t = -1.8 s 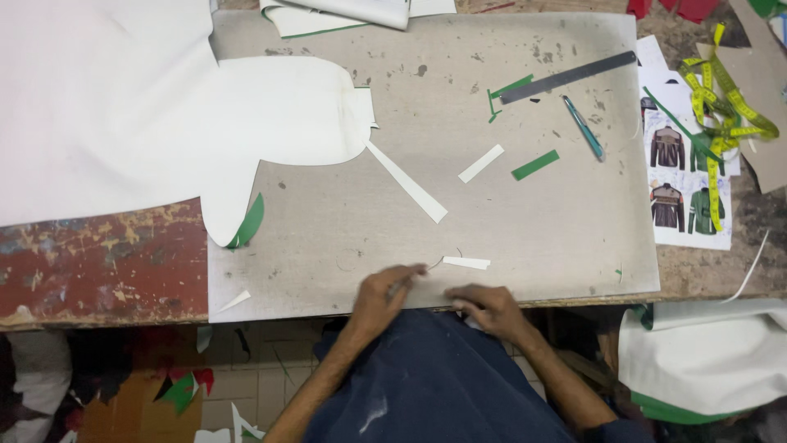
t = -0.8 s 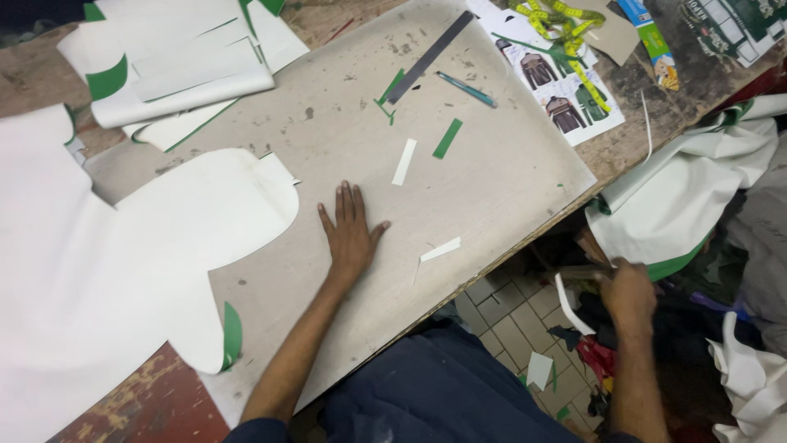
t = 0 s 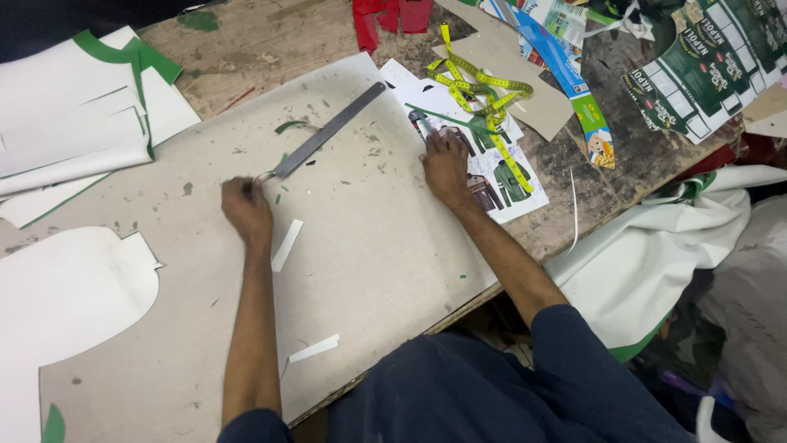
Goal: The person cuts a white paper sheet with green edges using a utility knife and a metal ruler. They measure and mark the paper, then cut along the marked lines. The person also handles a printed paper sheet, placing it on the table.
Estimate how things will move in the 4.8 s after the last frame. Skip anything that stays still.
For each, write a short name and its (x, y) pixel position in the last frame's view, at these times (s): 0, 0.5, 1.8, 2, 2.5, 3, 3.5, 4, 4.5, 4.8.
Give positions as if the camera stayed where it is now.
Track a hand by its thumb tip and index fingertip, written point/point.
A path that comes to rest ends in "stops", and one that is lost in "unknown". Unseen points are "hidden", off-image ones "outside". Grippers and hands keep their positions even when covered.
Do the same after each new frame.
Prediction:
large white sheet with green underside: (43, 314) (43, 314) (43, 314) (43, 314) (43, 314) (43, 314) (43, 314) outside outside outside
metal ruler: (331, 128) (332, 144) (359, 104) stops
short tapered white scrap: (314, 348) (314, 348) (314, 348) (341, 357) hidden hidden hidden hidden hidden hidden
thin branched green scrap: (266, 176) (472, 268) (503, 307) hidden hidden hidden hidden hidden hidden hidden
left hand: (257, 182)/(253, 184) (438, 306)/(447, 290) (446, 336)/(456, 313) (343, 328)/(341, 306) (405, 412)/(402, 371) outside/(293, 410) outside outside outside outside
right hand: (423, 158)/(426, 136) (313, 179)/(307, 150) (377, 284)/(355, 238) (426, 339)/(405, 333) (439, 388)/(419, 331) (437, 351)/(424, 311) (431, 355)/(467, 343) outside outside outside

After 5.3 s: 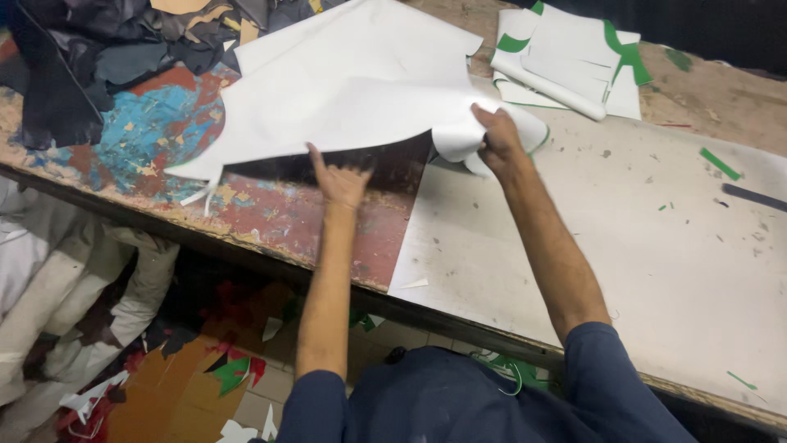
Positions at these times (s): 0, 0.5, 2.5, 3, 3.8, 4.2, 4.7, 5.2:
large white sheet with green underside: (357, 86) (496, 253) (602, 141) (526, 185) (530, 201) (551, 226) (555, 240) (563, 243)
left hand: (307, 146)/(332, 148) (372, 255)/(363, 226) (497, 136)/(482, 108) (428, 258)/(401, 238) (489, 189)/(475, 172) (496, 188)/(483, 180) (491, 193)/(484, 192) (492, 195)/(488, 190)
right hand: (473, 103)/(463, 106) outside outside (730, 374)/(753, 367) (758, 300)/(779, 263) (764, 307)/outside (774, 299)/outside (770, 286)/outside

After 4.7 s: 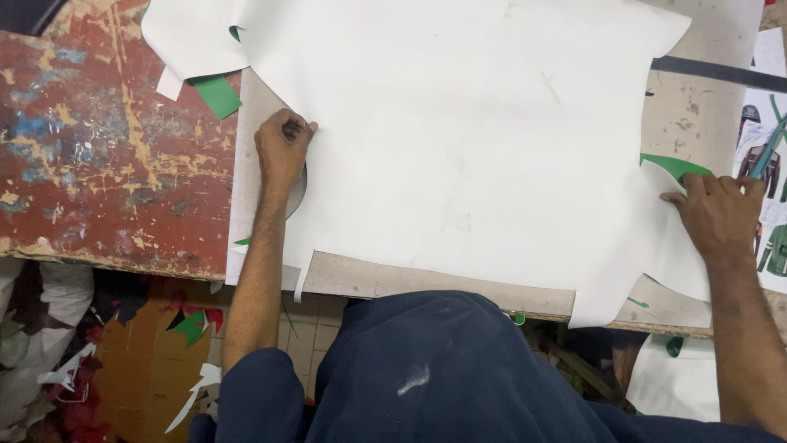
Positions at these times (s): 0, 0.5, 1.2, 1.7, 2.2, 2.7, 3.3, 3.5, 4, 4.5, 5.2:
large white sheet with green underside: (461, 135) (468, 136) (466, 136) (451, 141) (447, 125) (441, 119) (446, 121) (445, 122) (441, 123) (447, 120) (483, 134)
left hand: (315, 127)/(305, 127) (317, 129)/(309, 123) (321, 138)/(309, 110) (317, 143)/(304, 116) (316, 139)/(288, 106) (314, 141)/(274, 106) (310, 125)/(295, 113) (310, 125)/(295, 114) (307, 124)/(295, 112) (313, 128)/(310, 114) (606, 218)/(617, 177)
right hand: (670, 200)/(697, 191) (674, 179)/(703, 171) (683, 175)/(702, 162) (682, 177)/(698, 159) (614, 186)/(640, 145) (587, 219)/(624, 192) (587, 221)/(624, 194) (589, 220)/(625, 194) (588, 220)/(625, 194) (578, 267)/(611, 245) (763, 278)/outside

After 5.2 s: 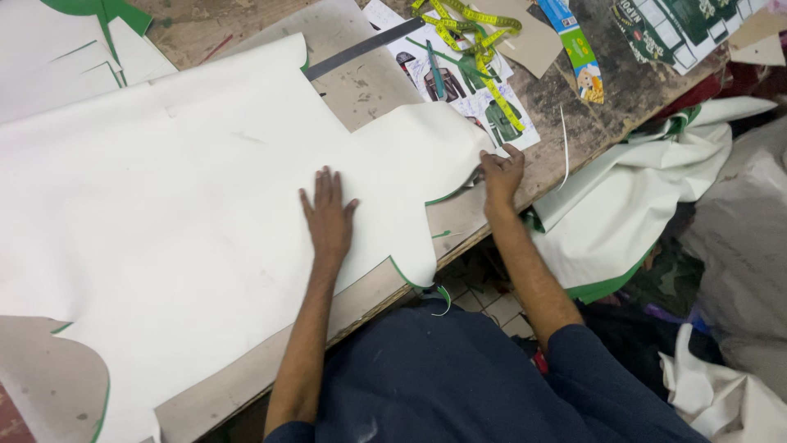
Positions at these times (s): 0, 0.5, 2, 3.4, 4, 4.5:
large white sheet with green underside: (203, 228) (253, 202) (266, 176) (257, 198) (238, 196) (222, 196)
teal utility knife: (435, 71) (435, 71) (450, 53) (463, 47) stops
left hand: (356, 201)/(333, 172) (487, 192)/(464, 153) (483, 150)/(473, 153) (240, 300)/(189, 322) (237, 299)/(181, 313) (136, 311)/(71, 325)
right hand: (481, 153)/(499, 143) (510, 160)/(510, 143) (460, 85)/(447, 67) (485, 125)/(495, 111) (481, 132)/(471, 118) (390, 200)/(380, 174)

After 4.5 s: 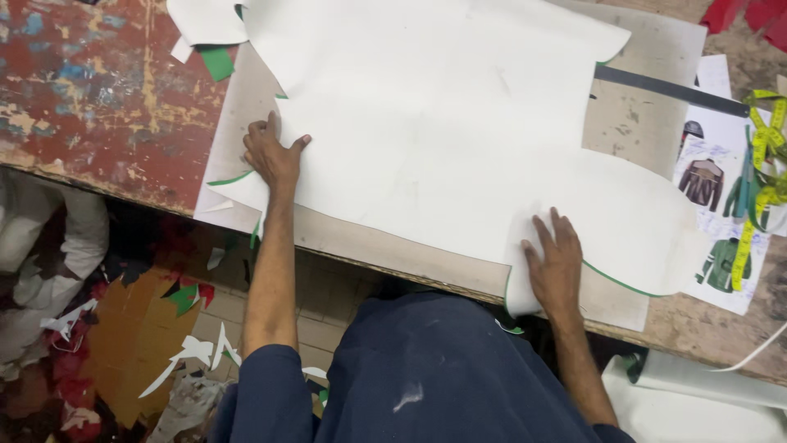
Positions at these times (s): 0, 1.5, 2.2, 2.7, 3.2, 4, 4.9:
large white sheet with green underside: (424, 123) (443, 150) (444, 153) (444, 159) (445, 157) (421, 150) (409, 147)
left hand: (307, 143)/(274, 116) (262, 74)/(222, 59) (290, 58)/(277, 54) (269, 61)/(261, 56) (276, 66)/(262, 54) (308, 78)/(271, 40) (344, 104)/(338, 62)
right hand: (529, 243)/(544, 217) (486, 212)/(507, 187) (485, 213)/(506, 189) (498, 207)/(524, 188) (393, 228)/(401, 198) (414, 193)/(428, 165) (546, 179)/(572, 150)

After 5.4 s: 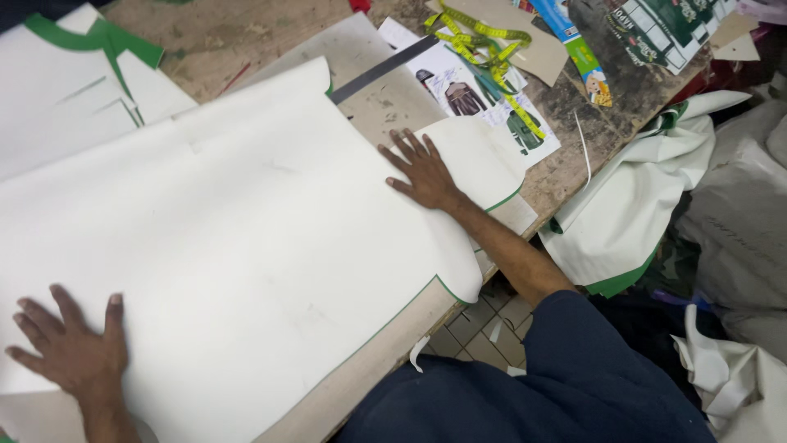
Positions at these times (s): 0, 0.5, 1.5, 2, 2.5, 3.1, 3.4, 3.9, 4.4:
printed cereal-box cardboard template: hidden hidden outside outside outside (390, 232) (370, 246) (362, 250) (361, 245)
left hand: (116, 302)/(49, 293) (219, 274)/(196, 271) (408, 194)/(359, 196) (418, 179)/(364, 180) (419, 190)/(367, 193) (321, 334)/(296, 318) (299, 360)/(267, 371) (295, 369)/(278, 376) (286, 363)/(271, 373)
right hand: (387, 182)/(381, 146) (410, 171)/(403, 136) outside outside unknown

